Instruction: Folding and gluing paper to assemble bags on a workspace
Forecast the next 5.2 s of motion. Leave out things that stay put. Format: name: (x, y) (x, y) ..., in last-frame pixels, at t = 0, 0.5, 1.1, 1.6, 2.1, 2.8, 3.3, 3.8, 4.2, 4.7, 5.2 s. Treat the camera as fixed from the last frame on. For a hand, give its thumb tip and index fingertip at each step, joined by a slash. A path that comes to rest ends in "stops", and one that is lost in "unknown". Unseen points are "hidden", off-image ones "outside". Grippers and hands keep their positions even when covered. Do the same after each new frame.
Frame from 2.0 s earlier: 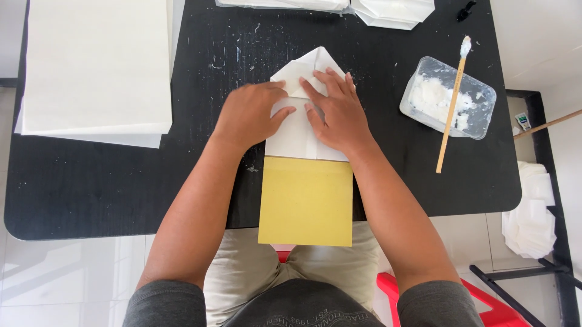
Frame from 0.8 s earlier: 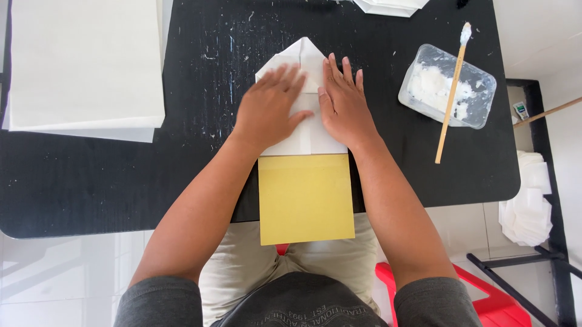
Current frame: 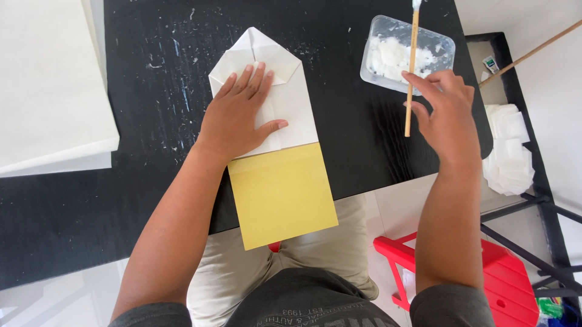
white paper bag with yellow card insert: (272, 139) (273, 141) (273, 141) (274, 140) (271, 140) (283, 157) (281, 155) stops
wooden glue brush: (412, 65) (530, 70) (526, 46) (529, 49) (539, 62) (508, 59) outside (325, 45) (321, 49) (329, 46) (325, 49)
left hand: (285, 121)/(271, 72) (271, 97)/(267, 71) (270, 98)/(270, 78) (263, 87)/(261, 74) (251, 83)/(234, 50) (249, 91)/(248, 81) (292, 106)/(278, 69) (299, 111)/(278, 71) stops
right hand: (412, 106)/(404, 76) (531, 67)/(513, 60) (508, 43)/(507, 42) (511, 46)/(507, 41) (545, 55)/(549, 52) (514, 50)/(523, 59) outside (279, 51)/(293, 24) (273, 56)/(285, 30) (283, 46)/(297, 23) (281, 53)/(290, 29)

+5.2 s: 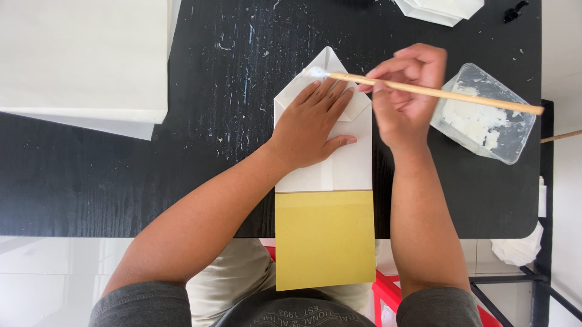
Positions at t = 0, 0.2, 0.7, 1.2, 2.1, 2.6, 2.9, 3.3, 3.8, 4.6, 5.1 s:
wooden glue brush: (426, 92) (427, 89) (436, 87) (424, 83) (433, 86) (418, 88) (420, 91) (420, 93) (406, 102) (446, 78) (453, 85)
left hand: (357, 140)/(351, 89) (355, 139)/(351, 90) (356, 139)/(352, 90) (355, 139)/(352, 90) (355, 139)/(351, 90) (356, 139)/(352, 90) (356, 139)/(351, 90) (355, 139)/(351, 90) (355, 139)/(351, 91) (332, 86)/(334, 67) (303, 54)/(323, 26)
right hand: (375, 81)/(398, 60) (381, 74)/(403, 57) (388, 74)/(410, 56) (380, 71)/(401, 54) (389, 70)/(412, 56) (373, 74)/(390, 60) (376, 73)/(393, 61) (376, 73)/(388, 62) (370, 81)/(382, 65) (409, 59)/(426, 49) (416, 67)/(435, 54)

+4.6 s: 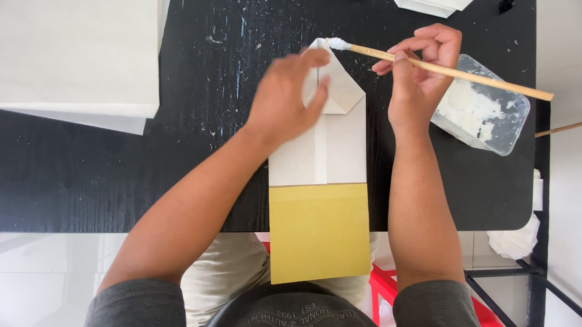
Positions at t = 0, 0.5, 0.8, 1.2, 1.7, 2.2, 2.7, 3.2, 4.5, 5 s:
wooden glue brush: (438, 69) (446, 75) (448, 75) (446, 74) (459, 74) (455, 76) (458, 76) (467, 77) (532, 73) outside
left hand: (325, 79)/(328, 60) (296, 48)/(316, 20) (330, 71)/(329, 18) (324, 63)/(327, 13) (324, 65)/(332, 16) (324, 64)/(330, 13) (324, 63)/(331, 15) (323, 65)/(332, 17) (333, 63)/(341, 26) (326, 61)/(336, 26)
right hand: (402, 50)/(418, 40) (408, 59)/(427, 45) (406, 60)/(425, 43) (403, 59)/(423, 42) (415, 61)/(433, 41) (410, 61)/(430, 43) (406, 64)/(420, 47) (413, 61)/(431, 48) (570, 59)/(561, 53) outside

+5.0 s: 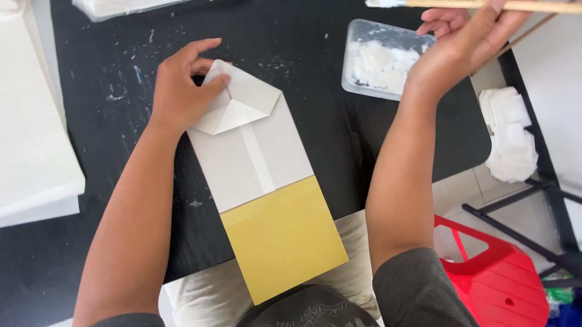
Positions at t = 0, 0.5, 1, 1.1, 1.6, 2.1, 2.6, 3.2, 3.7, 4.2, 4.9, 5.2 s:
wooden glue brush: (473, 5) (342, 29) (325, 31) (325, 28) (323, 31) (325, 29) (327, 30) (325, 35) (326, 35) (315, 40) (307, 42) (312, 40)
left hand: (224, 78)/(219, 41) (224, 78)/(219, 43) (223, 78)/(216, 42) (223, 78)/(216, 42) (223, 79)/(216, 44) (223, 79)/(216, 44) (225, 80)/(217, 44) (225, 79)/(217, 44) (227, 83)/(216, 42) (234, 101)/(202, 34) (234, 98)/(208, 39) (228, 92)/(208, 39)
right hand: (496, 7)/outside (307, 34)/(314, 17) (277, 39)/(287, 27) (279, 38)/(288, 28) (280, 40)/(288, 28) (273, 44)/(279, 33) (280, 42)/(282, 30) (272, 45)/(280, 31) (276, 44)/(283, 29) (258, 54)/(267, 40) (254, 54)/(259, 40) (260, 45)/(266, 34)

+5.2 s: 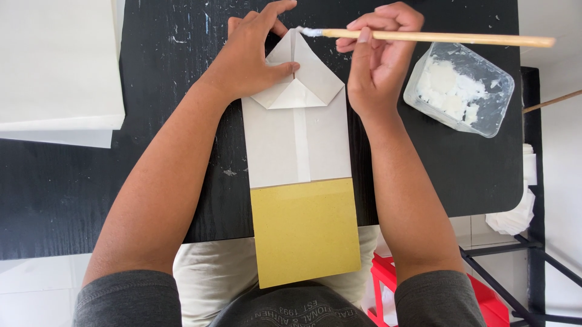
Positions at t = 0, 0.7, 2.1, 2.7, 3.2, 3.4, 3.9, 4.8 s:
wooden glue brush: (426, 37) (518, 64) (475, 109) stops
left hand: (295, 67)/(296, 6) (302, 82)/(303, 9) (297, 73)/(301, 18) (296, 61)/(301, 6) (288, 54)/(297, 11) (286, 52)/(300, 13) (285, 55)/(299, 12) (283, 86)/(286, 73)
right hand: (365, 28)/(376, 17) (555, 38)/(565, 15) (423, 84)/(423, 39) (291, 80)/(314, 25) (286, 69)/(308, 23) (286, 67)/(306, 25) (287, 86)/(304, 31) (286, 78)/(296, 54)

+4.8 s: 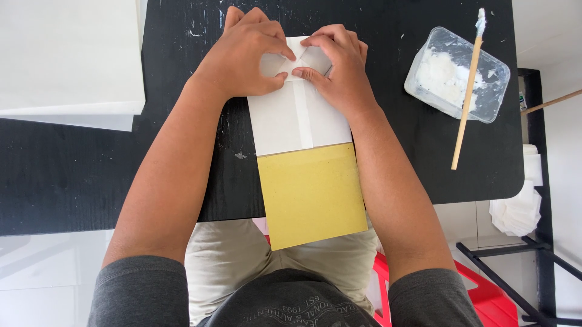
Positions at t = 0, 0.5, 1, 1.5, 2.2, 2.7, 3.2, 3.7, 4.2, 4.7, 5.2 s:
left hand: (289, 74)/(292, 62) (286, 83)/(277, 57) (283, 83)/(276, 49) (283, 71)/(286, 47) (288, 72)/(285, 60) (284, 75)/(277, 47) (283, 75)/(274, 32) (301, 81)/(295, 63) (278, 84)/(284, 43) (273, 74)/(266, 39) (287, 72)/(284, 42)
right hand: (292, 67)/(301, 45) (292, 66)/(303, 51) (300, 73)/(297, 52) (297, 77)/(310, 54) (297, 76)/(310, 51) (298, 77)/(307, 63) (300, 75)/(308, 28) (297, 77)/(313, 51) (299, 76)/(307, 34) (298, 74)/(327, 27) (300, 76)/(299, 44)

